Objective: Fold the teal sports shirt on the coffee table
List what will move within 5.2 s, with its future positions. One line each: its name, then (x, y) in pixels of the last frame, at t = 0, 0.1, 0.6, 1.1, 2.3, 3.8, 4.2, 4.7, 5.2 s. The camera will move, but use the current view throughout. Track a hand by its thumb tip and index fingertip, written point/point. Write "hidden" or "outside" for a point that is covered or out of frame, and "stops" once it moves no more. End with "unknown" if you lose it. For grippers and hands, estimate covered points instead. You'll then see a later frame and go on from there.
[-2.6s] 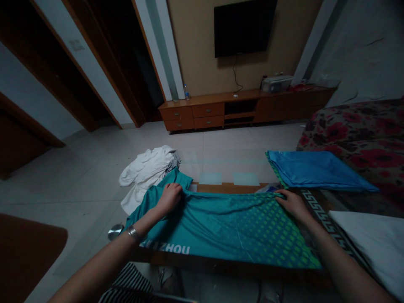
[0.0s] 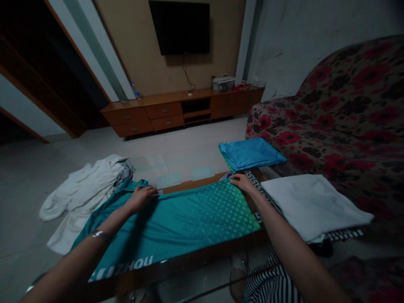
teal sports shirt: (177, 221) (177, 221) (177, 220) (166, 225) (171, 253) outside (114, 301) (122, 292) (156, 272)
left hand: (153, 196)/(158, 195) (152, 196)/(154, 196) (150, 195)/(149, 196) (148, 233)/(150, 218) outside outside outside outside (62, 294)/(73, 283)
right hand: (231, 181)/(229, 180) (231, 179)/(230, 180) (231, 175)/(233, 176) (229, 204)/(227, 195) (266, 235)/(265, 232) (54, 293)/(42, 302) (57, 294)/(52, 296) (53, 293)/(55, 288) (136, 214)/(135, 213)

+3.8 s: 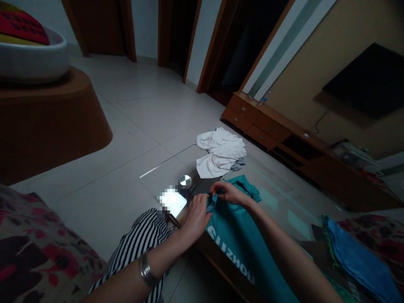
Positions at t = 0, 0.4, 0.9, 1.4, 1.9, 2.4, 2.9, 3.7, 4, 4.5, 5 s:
teal sports shirt: (268, 257) (271, 258) (276, 259) (282, 267) (277, 257) (279, 254) (278, 255) (271, 251) (270, 246) stops
left hand: (209, 213)/(210, 202) (201, 212)/(200, 205) (203, 206)/(207, 202) (219, 202)/(220, 201) (225, 184)/(224, 181) (221, 184)/(226, 181) (229, 188)/(228, 183) (223, 184)/(221, 181) (220, 181)/(217, 179) (244, 211)/(251, 199) (244, 206)/(246, 194)
right hand: (218, 197)/(212, 195) (208, 195)/(205, 193) (206, 191)/(207, 189) (264, 200)/(260, 196) (255, 184)/(252, 182) (276, 188)/(272, 187) (264, 175)/(261, 175) (250, 171)/(250, 171) (248, 170)/(248, 169) (263, 191)/(262, 190) (271, 192)/(268, 190)

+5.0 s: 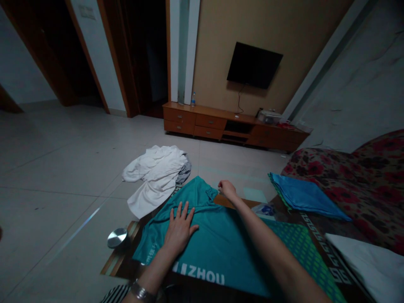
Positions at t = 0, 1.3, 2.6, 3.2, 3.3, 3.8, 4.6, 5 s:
left hand: (196, 225)/(195, 209) (204, 235)/(206, 218) (196, 228)/(194, 213) (182, 223)/(180, 209) (178, 223)/(178, 210) (169, 222)/(173, 209) (177, 216)/(182, 205) (180, 218)/(179, 205)
right hand: (220, 188)/(218, 188) (210, 187)/(214, 187) (194, 183)/(197, 182) (196, 198)/(195, 194) (196, 222)/(193, 218) (220, 214)/(214, 208) (209, 214)/(204, 207) (210, 232)/(209, 216)

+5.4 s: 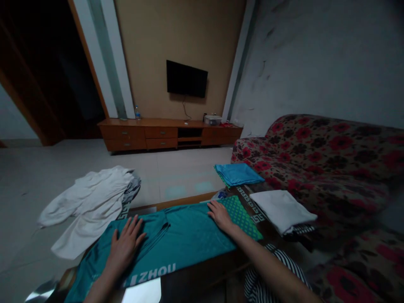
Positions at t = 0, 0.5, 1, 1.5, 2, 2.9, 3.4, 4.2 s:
teal sports shirt: (184, 234) (198, 226) (205, 222) (209, 223) (212, 227) stops
left hand: (140, 234)/(141, 221) (154, 224)/(154, 214) (238, 198)/(235, 193) (239, 193)/(236, 190) (238, 194)/(237, 193) (240, 197)/(238, 194) (244, 195)/(242, 193) (239, 195)/(237, 193)
right hand: (210, 214)/(208, 206) (249, 206)/(249, 201) (259, 226)/(260, 221) (261, 227)/(261, 222) (268, 225)/(264, 222) (272, 225)/(266, 222) stops

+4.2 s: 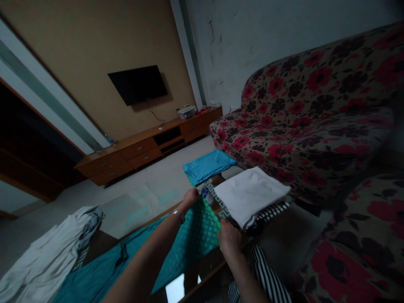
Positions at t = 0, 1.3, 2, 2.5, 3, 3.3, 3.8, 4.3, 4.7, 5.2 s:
teal sports shirt: (150, 263) (171, 260) outside outside outside outside (121, 292) (128, 284) (116, 289) (119, 287)
left hand: (200, 198)/(198, 196) (209, 186)/(212, 184) (132, 200)/(138, 194) (73, 254)/(79, 249) (70, 276)/(74, 272) unknown
right hand: (223, 230)/(222, 227) (232, 240)/(224, 232) outside outside outside outside (156, 238)/(158, 237) (157, 229)/(161, 226) (126, 266)/(126, 253) (153, 242)/(156, 232)

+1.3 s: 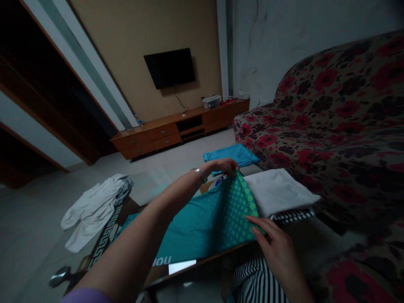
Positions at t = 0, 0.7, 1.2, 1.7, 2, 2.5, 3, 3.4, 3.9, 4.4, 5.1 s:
teal sports shirt: (193, 229) (134, 253) (110, 257) (129, 250) (123, 250) (146, 243) (150, 239) (143, 239) (145, 239) (145, 238) (141, 250)
left hand: (232, 176)/(235, 174) (166, 173)/(171, 169) (118, 205)/(121, 202) (112, 220)/(115, 218) unknown
right hand: (254, 227)/(245, 219) (141, 243)/(132, 241) (71, 276)/(64, 278) (80, 280)/(79, 280) (118, 245)/(115, 240) (176, 210)/(177, 210) (176, 203)/(180, 202) (151, 225)/(151, 215) (173, 213)/(177, 205) (172, 287)/(164, 261) (176, 273)/(168, 270)

